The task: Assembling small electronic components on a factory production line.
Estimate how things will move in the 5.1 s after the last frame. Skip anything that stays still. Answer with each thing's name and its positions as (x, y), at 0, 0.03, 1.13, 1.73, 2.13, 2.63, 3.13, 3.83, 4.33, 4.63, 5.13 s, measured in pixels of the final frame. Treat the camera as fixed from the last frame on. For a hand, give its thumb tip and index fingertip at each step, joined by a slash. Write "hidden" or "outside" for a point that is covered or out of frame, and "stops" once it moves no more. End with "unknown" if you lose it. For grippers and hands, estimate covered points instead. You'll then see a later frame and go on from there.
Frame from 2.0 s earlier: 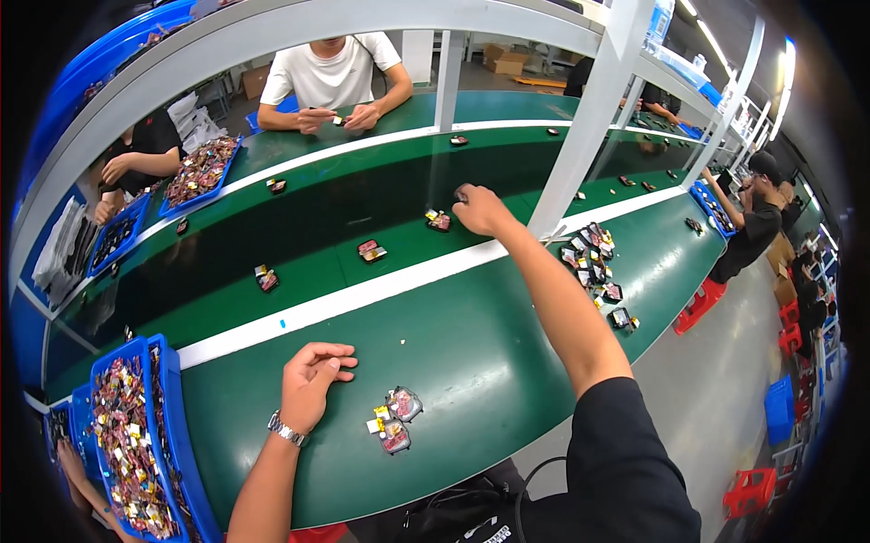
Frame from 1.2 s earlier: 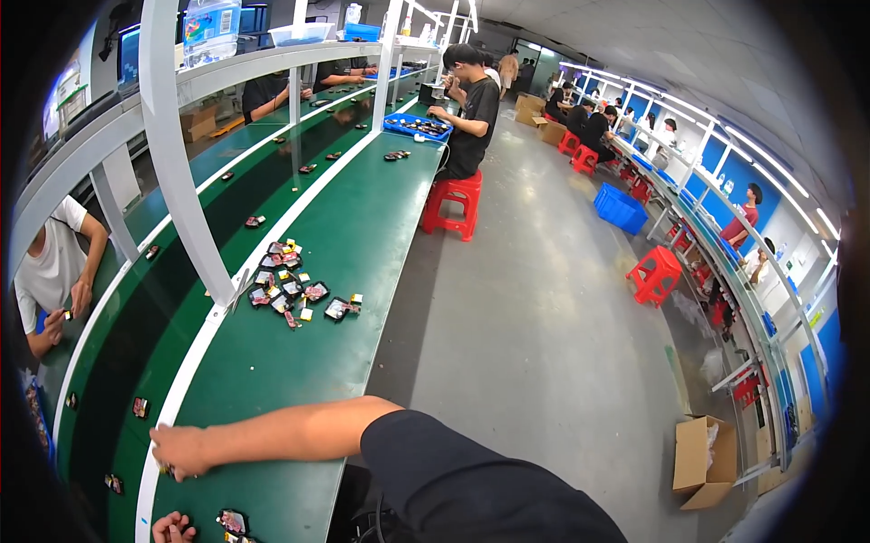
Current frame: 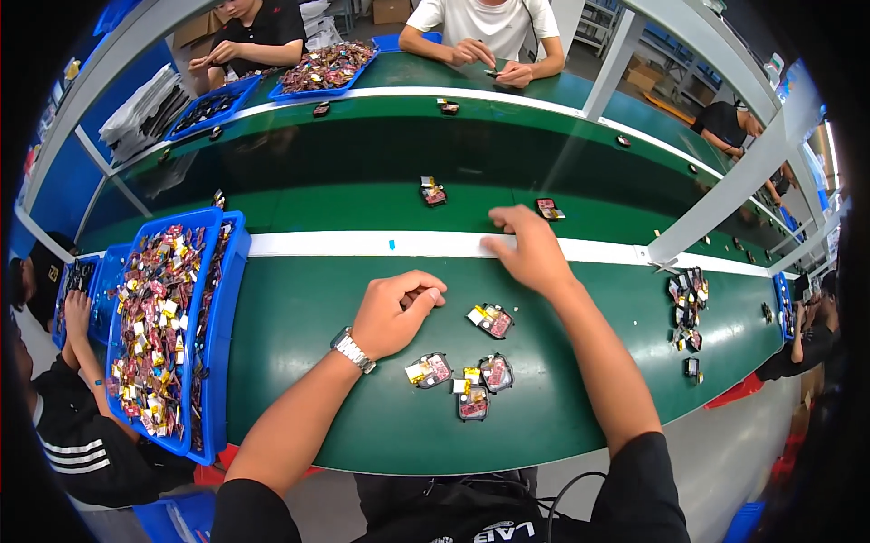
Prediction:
black module with red circuit board: (432, 193) (432, 193) (470, 317) (462, 308) (449, 296) (454, 291) (469, 293) (483, 290) (482, 289) (488, 286) (446, 287)
left hand: (428, 293)/(435, 290) (430, 293)/(437, 290) (411, 280)/(421, 266) (403, 279)/(407, 263) (424, 297)/(440, 281) (430, 305)/(439, 275) (429, 304)/(438, 279) (420, 300)/(432, 278) (416, 296)/(427, 280) (416, 296)/(428, 281) (424, 293)/(436, 279)
right hand: (478, 259)/(484, 234) (480, 242)/(488, 221) (445, 312)/(440, 299) (442, 305)/(419, 295) (451, 316)/(449, 304) (447, 304)/(446, 298) (445, 318)/(441, 307) (440, 308)/(438, 297) (433, 311)/(428, 297) (435, 311)/(431, 298) (441, 310)/(430, 295)

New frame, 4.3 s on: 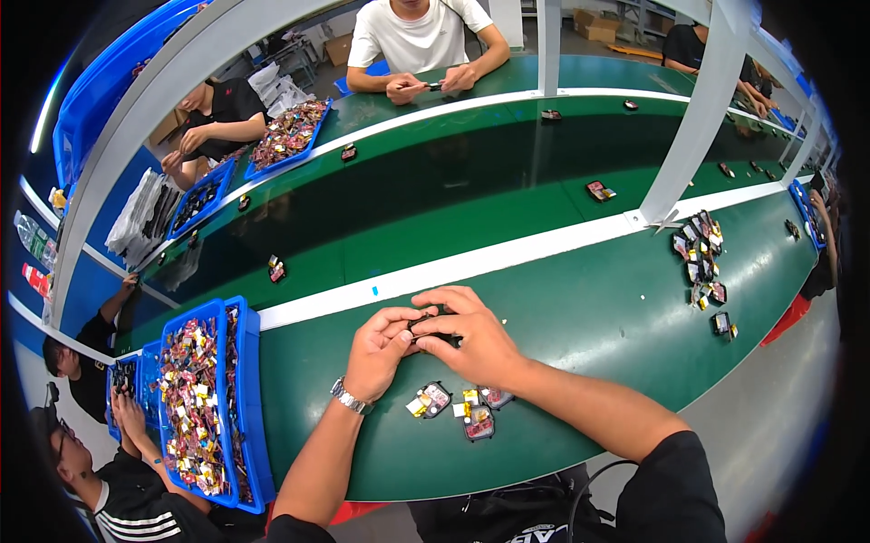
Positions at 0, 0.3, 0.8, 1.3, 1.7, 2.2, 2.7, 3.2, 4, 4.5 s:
black module with red circuit board: (424, 326) (423, 325) (413, 327) (413, 325) (416, 326) (412, 321) (412, 256) (563, 215) stops
black module with red circuit board: (276, 269) (276, 269) (276, 269) (276, 269) (276, 269) (276, 269) (276, 269) (317, 252) (361, 270) (418, 320)
left hand: (409, 331)/(418, 312) (407, 332)/(417, 314) (415, 327)/(426, 310) (416, 320)/(424, 305) (412, 321)/(418, 306) (415, 319)/(423, 303) (356, 301)/(348, 279) (323, 256)/(304, 261) (355, 273)/(347, 248) (388, 322)/(383, 286)
right hand: (424, 343)/(417, 331) (426, 342)/(419, 331) (434, 339)/(420, 328) (435, 321)/(433, 314) (430, 322)/(429, 313) (434, 325)/(429, 317) (416, 270)/(413, 250) (441, 283)/(444, 255) (428, 291)/(429, 272) (416, 316)/(419, 310)

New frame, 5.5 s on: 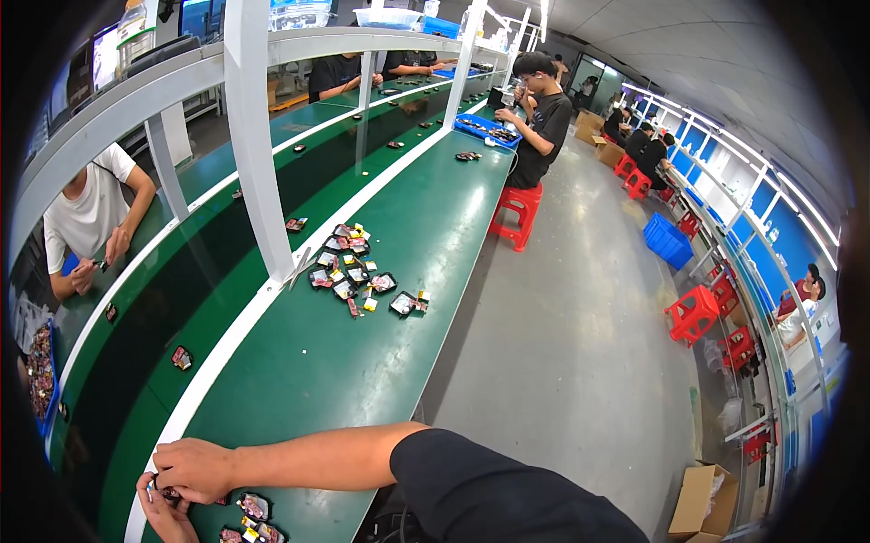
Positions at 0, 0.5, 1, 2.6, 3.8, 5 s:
left hand: (148, 486)/(146, 470) (148, 485)/(149, 466) (155, 482)/(152, 462) (175, 509)/(154, 480) (171, 488)/(164, 468) (171, 488)/(167, 473)

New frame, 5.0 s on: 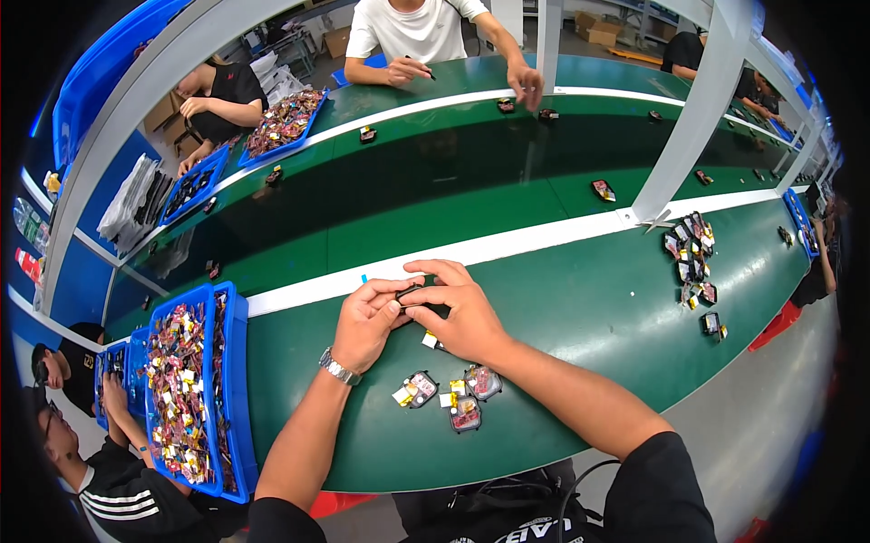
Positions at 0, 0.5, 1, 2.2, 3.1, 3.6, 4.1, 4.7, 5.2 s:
black module with red circuit board: (434, 341) (434, 341) (434, 341) (434, 341) (419, 326) (399, 334) (403, 330) stops
black module with red circuit board: (409, 295) (399, 293) (407, 285) (366, 249) (379, 226) stops
left hand: (397, 300)/(405, 285) (373, 299)/(377, 281) (379, 284)/(384, 270) (357, 240)/(355, 228) (417, 315)/(425, 286) (429, 316)/(435, 287) (430, 319)/(436, 292) (418, 329)/(424, 298) (417, 334)/(424, 304)
right hand: (415, 312)/(405, 303) (397, 315)/(392, 308) (406, 302)/(405, 298) (444, 271)/(440, 250) (442, 315)/(428, 285) (435, 316)/(425, 307) (443, 319)/(432, 307) (437, 327)/(432, 317) (433, 333)/(434, 328)

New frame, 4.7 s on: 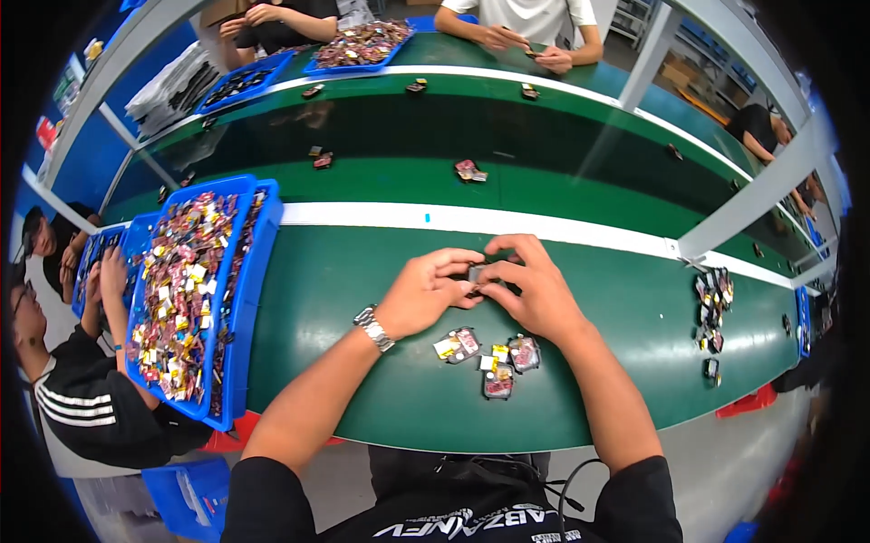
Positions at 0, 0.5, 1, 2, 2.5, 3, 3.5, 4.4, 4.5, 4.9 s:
black module with red circuit board: (476, 277) (481, 283) (487, 282) (495, 283) (498, 278) (499, 271) (497, 275) (512, 283) (512, 284) (457, 228)
left hand: (467, 286)/(480, 258) (466, 291)/(479, 264) (463, 288)/(474, 262) (455, 280)/(470, 263) (454, 277)/(466, 261) (458, 277)/(468, 262) (456, 273)/(469, 258) (461, 276)/(469, 263) (461, 275)/(468, 263) (420, 214)/(424, 204)
right hand: (488, 290)/(488, 279) (486, 294)/(488, 290) (481, 297)/(479, 289) (474, 295)/(470, 283) (472, 295)/(471, 280) (475, 296)/(468, 280) (484, 285)/(488, 272) (479, 279)/(486, 264) (478, 280)/(483, 265) (522, 250)/(527, 231)

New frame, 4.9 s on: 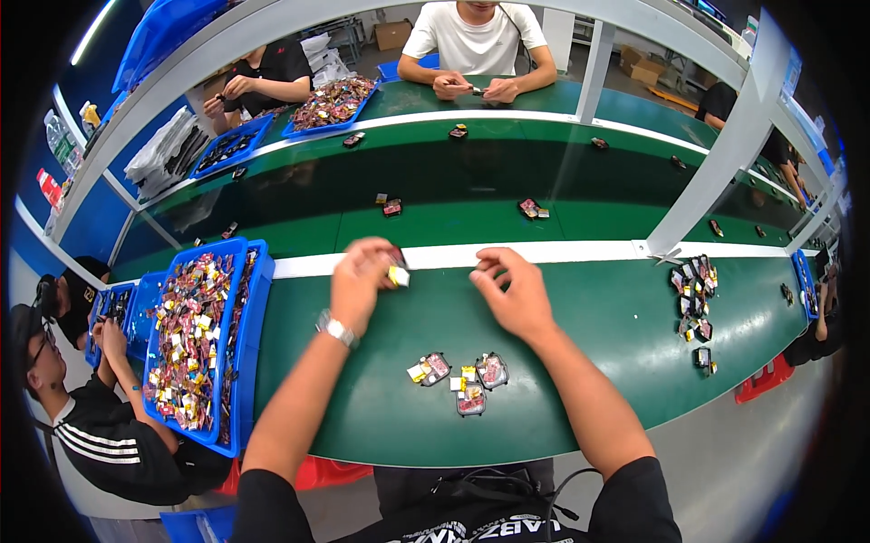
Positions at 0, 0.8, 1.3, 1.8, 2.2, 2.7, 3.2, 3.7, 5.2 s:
black module with red circuit board: (396, 266) (345, 230) stops
black module with red circuit board: (391, 206) (391, 206) (391, 206) (447, 238) (433, 349) (418, 311) (419, 310) stops
left hand: (385, 258)/(388, 249) (360, 480)/(364, 478) (391, 494)/(394, 495) (366, 480)/(367, 480) (411, 311)/(425, 307) (420, 300)/(434, 282) (428, 317)/(438, 296) (427, 323)/(439, 298) (415, 313)/(427, 300)
right hand: (478, 277)/(481, 258) (486, 255)/(487, 247) (415, 225)/(433, 196) (450, 251)/(453, 217) (456, 350)/(439, 299) (447, 317)/(435, 297) (446, 327)/(445, 316) (441, 322)/(440, 315) (433, 324)/(425, 312)

